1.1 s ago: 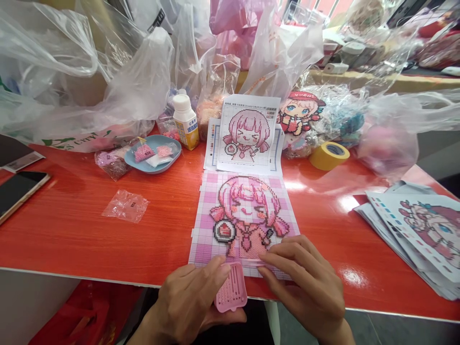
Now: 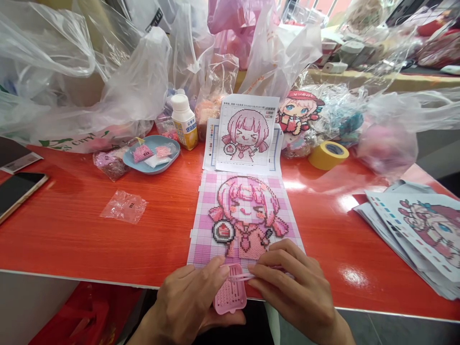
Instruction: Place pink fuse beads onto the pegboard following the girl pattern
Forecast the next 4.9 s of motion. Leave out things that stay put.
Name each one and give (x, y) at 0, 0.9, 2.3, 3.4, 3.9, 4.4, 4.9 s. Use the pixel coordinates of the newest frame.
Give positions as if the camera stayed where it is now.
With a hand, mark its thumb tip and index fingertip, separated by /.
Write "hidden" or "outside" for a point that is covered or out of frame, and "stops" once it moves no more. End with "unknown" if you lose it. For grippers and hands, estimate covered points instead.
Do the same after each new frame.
pink tweezers: (244, 276) (250, 249) (249, 248) (244, 277) (246, 275) (253, 247) (251, 248)
left hand: (241, 318)/(231, 265) (241, 316)/(227, 274) (241, 315)/(228, 273) (239, 317)/(227, 270) (240, 315)/(227, 269) (242, 318)/(227, 271) (243, 317)/(227, 274)
right hand: (254, 274)/(251, 271) (260, 252)/(255, 248) (259, 252)/(254, 247) (253, 276)/(250, 272) (256, 272)/(253, 270) (264, 251)/(258, 246) (261, 249)/(256, 246)

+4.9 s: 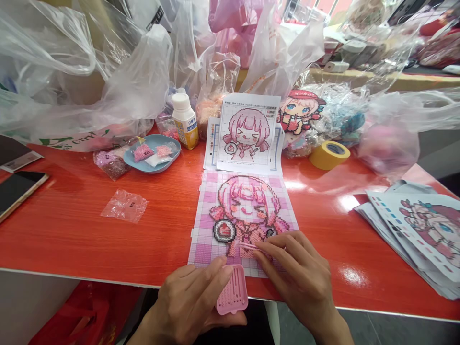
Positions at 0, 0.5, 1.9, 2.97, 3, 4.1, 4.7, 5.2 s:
pink tweezers: (252, 247) (251, 247) (250, 276) (254, 245) (254, 245) (251, 245) (251, 245) (246, 274)
left hand: (244, 316)/(229, 273) (243, 316)/(229, 274) (242, 314)/(229, 264) (244, 316)/(228, 269) (244, 316)/(228, 270) (243, 314)/(230, 267) stops
right hand: (262, 249)/(257, 245) (261, 249)/(255, 245) (252, 275)/(253, 271) (263, 247)/(262, 246) (262, 247)/(262, 245) (258, 247)/(256, 244) (259, 247)/(255, 244) (253, 273)/(253, 267)

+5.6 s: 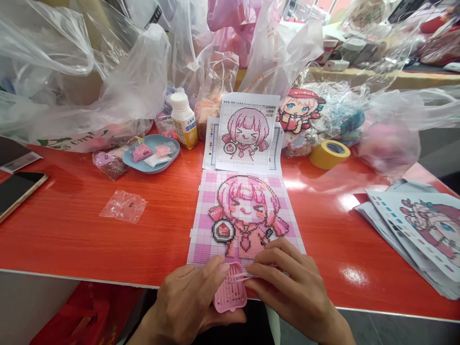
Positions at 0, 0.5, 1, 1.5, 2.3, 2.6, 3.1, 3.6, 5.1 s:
pink tweezers: (243, 276) (244, 274) (251, 240) (251, 240) (251, 240) (249, 261) (246, 279) (247, 278) (250, 238)
right hand: (249, 277)/(247, 270) (251, 273)/(250, 269) (262, 243)/(259, 242) (260, 243)/(257, 240) (260, 243)/(257, 240) (257, 262)/(255, 261) (250, 276)/(250, 273) (250, 276)/(249, 273) (261, 241)/(259, 240)

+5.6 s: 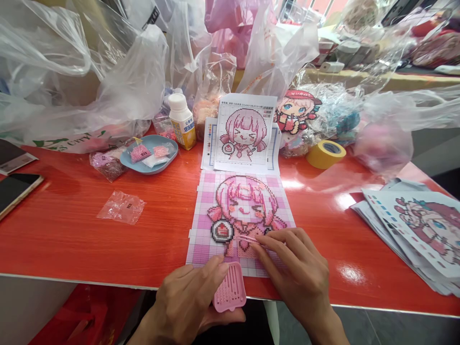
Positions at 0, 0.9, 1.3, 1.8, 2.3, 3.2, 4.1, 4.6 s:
pink tweezers: (249, 239) (249, 276) (249, 273) (251, 278) (253, 257) (251, 237) stops
right hand: (261, 243)/(258, 240) (251, 274)/(255, 273) (252, 271)/(257, 271) (251, 275)/(254, 271) (259, 255)/(261, 256) (261, 240)/(259, 239) stops

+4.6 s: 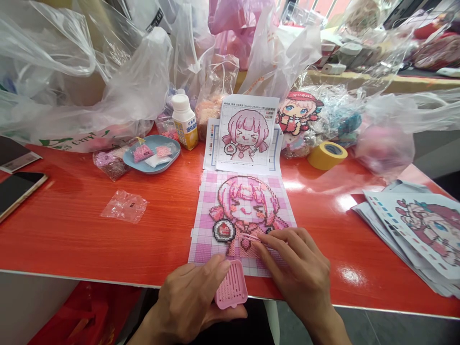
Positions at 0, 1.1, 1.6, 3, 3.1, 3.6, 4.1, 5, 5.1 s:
pink tweezers: (252, 238) (249, 275) (255, 243) (254, 255) (251, 269) (249, 277) (251, 276) (254, 244) (253, 242)
left hand: (242, 310)/(230, 262) (238, 302)/(227, 258) (240, 304)/(228, 259) (240, 310)/(229, 262) (240, 307)/(229, 261) (238, 301)/(229, 255) (238, 301)/(229, 257) (241, 311)/(231, 265) (241, 310)/(231, 265)
right hand: (261, 241)/(259, 237) (250, 275)/(257, 272) (266, 245)/(264, 245) (260, 254)/(262, 254) (254, 267)/(260, 266) (249, 276)/(256, 272) (252, 274)/(259, 272) (261, 244)/(262, 247) (261, 243)/(262, 246)

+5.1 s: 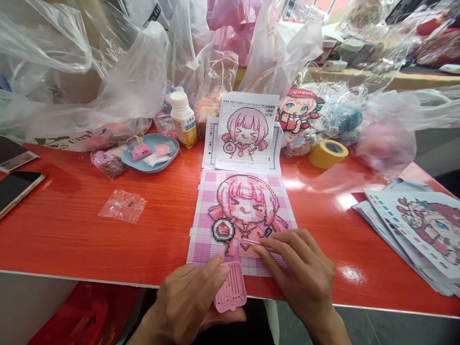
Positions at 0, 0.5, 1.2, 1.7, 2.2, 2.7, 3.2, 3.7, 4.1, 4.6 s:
pink ridged bead tray: (230, 287) (230, 287) (229, 286) (221, 271) (221, 271) (227, 282) (230, 291) (231, 291) (231, 291) (228, 284)
pink tweezers: (252, 241) (252, 241) (253, 242) (250, 271) (248, 273) (256, 255) (253, 242) (252, 241) (252, 241) (252, 261)
left hand: (240, 311)/(230, 265) (240, 310)/(230, 267) (239, 312)/(227, 265) (229, 287)/(216, 249) (230, 287)/(217, 249) (239, 303)/(226, 257) (241, 320)/(229, 271) (242, 316)/(231, 271) (241, 315)/(232, 271) (238, 308)/(227, 256)
right hand: (261, 243)/(262, 246) (261, 242)/(260, 243) (261, 245)/(263, 245) (250, 270)/(257, 268) (250, 271)/(256, 270) (263, 252)/(266, 254) (261, 243)/(263, 246) (261, 243)/(260, 244) (260, 243)/(261, 244) (261, 260)/(262, 260)

